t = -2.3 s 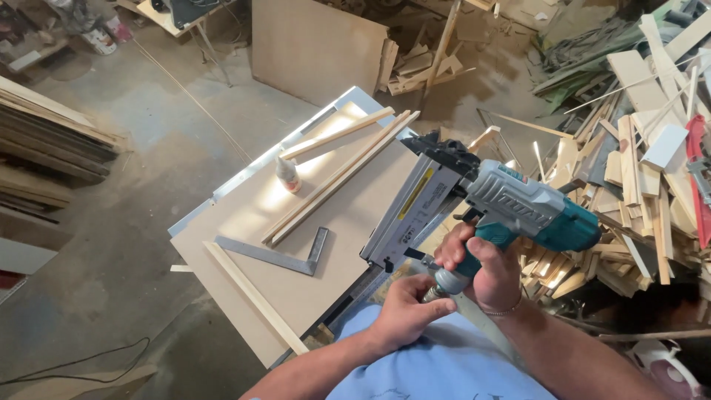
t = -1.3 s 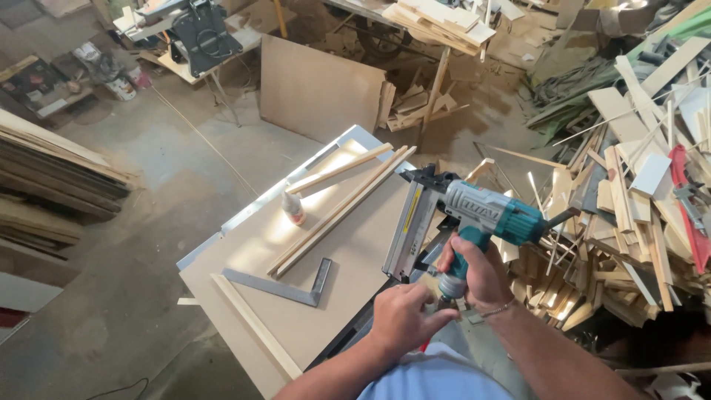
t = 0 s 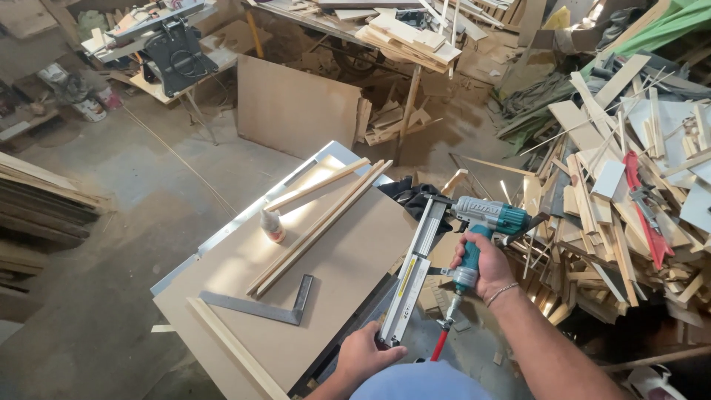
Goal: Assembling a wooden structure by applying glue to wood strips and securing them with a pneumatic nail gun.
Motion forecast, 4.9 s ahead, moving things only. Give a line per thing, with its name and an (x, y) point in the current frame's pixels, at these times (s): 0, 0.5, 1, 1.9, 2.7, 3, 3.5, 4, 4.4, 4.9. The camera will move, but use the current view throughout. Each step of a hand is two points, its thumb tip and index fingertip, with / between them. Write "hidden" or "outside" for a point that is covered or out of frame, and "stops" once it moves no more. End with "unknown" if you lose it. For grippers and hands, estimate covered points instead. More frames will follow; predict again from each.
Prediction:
teal pneumatic nail gun: (461, 233) (442, 240) (428, 245) (390, 229) (381, 241) stops
red air hose: (439, 344) (416, 355) (384, 350) (377, 324) (372, 356) stops
mitered wood strip: (237, 348) (237, 348) (237, 348) (237, 348) (237, 348) (237, 348) (244, 348) (240, 355) (239, 359) (239, 364)
short strip of nails: hidden hidden hidden (346, 328) (330, 355) (319, 374) (340, 399) outside (321, 399) (321, 397)
left hand: (407, 349)/(384, 345) (411, 261)/(399, 252) (397, 247)/(396, 247) (344, 341)/(345, 339) (326, 367)/(328, 364) (314, 393)/(315, 390) outside/(288, 393) (299, 387)/(292, 376) (305, 389)/(297, 374) (308, 389)/(305, 380)
right hand: (462, 235)/(463, 241) (438, 248)/(438, 254) (420, 248)/(418, 256) (396, 240)/(405, 243) (398, 282)/(404, 296) (329, 370)/(327, 384) outside outside outside (326, 398)/(326, 399)

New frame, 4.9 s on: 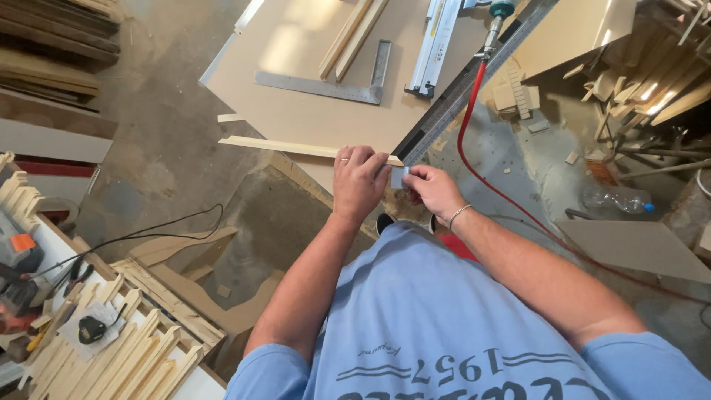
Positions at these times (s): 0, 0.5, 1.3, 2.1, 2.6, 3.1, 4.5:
mitered wood strip: (309, 150) (312, 151) (316, 145) (303, 98) (303, 98) (303, 98) hidden
short strip of nails: (399, 177) (398, 176) (405, 189) (368, 187) (261, 256) (122, 318) hidden
left hand: (390, 165)/(387, 156) (389, 166)/(387, 158) (381, 158)/(387, 159) (344, 200)/(351, 190) (230, 270)/(245, 279) (111, 327)/(114, 328) outside
right hand: (404, 178)/(404, 179) (404, 176)/(405, 179) (408, 184)/(408, 187) (381, 173)/(381, 174) (273, 238)/(285, 231) (131, 306)/(142, 304) (84, 252)/(83, 245)

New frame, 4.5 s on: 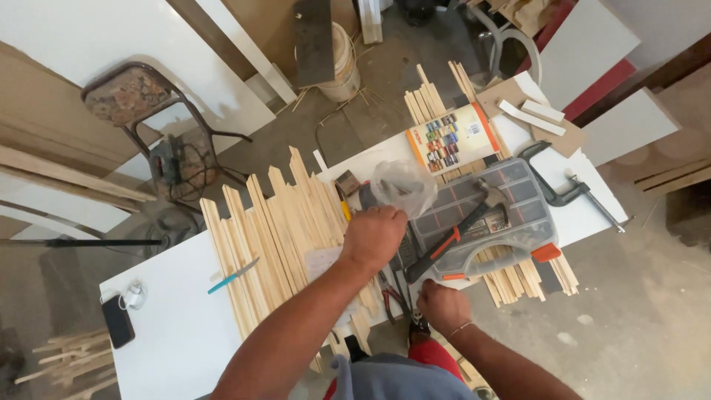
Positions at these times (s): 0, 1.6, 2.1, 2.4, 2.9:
clear plastic container: (402, 187) (321, 252) hidden hidden hidden
left hand: (395, 222)/(393, 223) (265, 393)/(272, 394) outside outside outside
right hand: (421, 298)/(430, 297) outside outside outside outside

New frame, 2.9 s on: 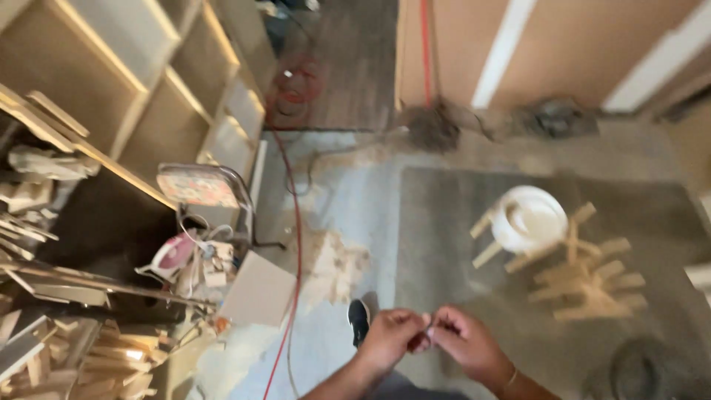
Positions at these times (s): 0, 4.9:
left hand: (429, 316)/(427, 334) outside

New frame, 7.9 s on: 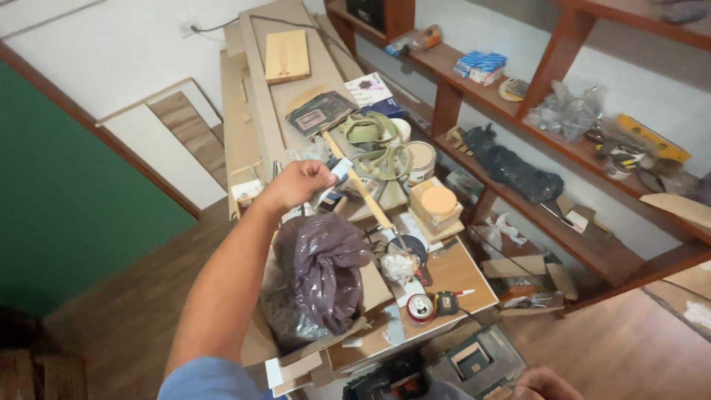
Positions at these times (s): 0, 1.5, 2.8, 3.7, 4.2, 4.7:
wide long strip of nails: (340, 170) outside (412, 260) hidden hidden hidden
narrow long strip of nails: hidden hidden hidden (271, 177) (284, 158) (617, 285)
left hand: (336, 178)/(327, 186) outside (393, 267)/(400, 261) (299, 191)/(298, 190) (291, 166)/(280, 167) (617, 295)/(612, 306)
right hand: (516, 387)/(515, 396) outside unknown

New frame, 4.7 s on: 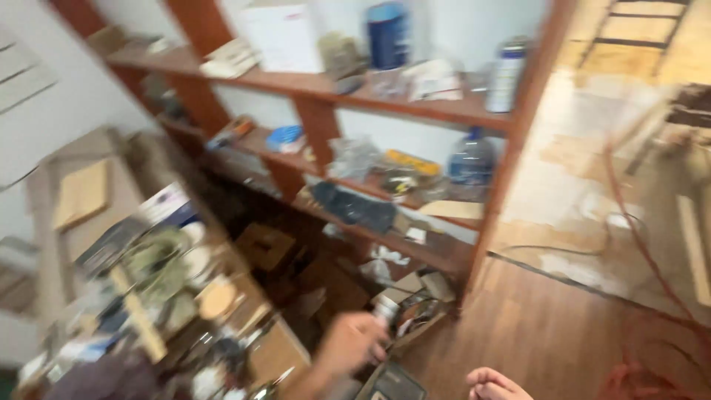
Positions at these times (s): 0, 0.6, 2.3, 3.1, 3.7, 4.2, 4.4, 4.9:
narrow long strip of nails: (383, 314) outside outside outside outside outside outside outside
left hand: (384, 325)/(385, 336) (691, 266)/(692, 271) outside outside outside outside outside outside

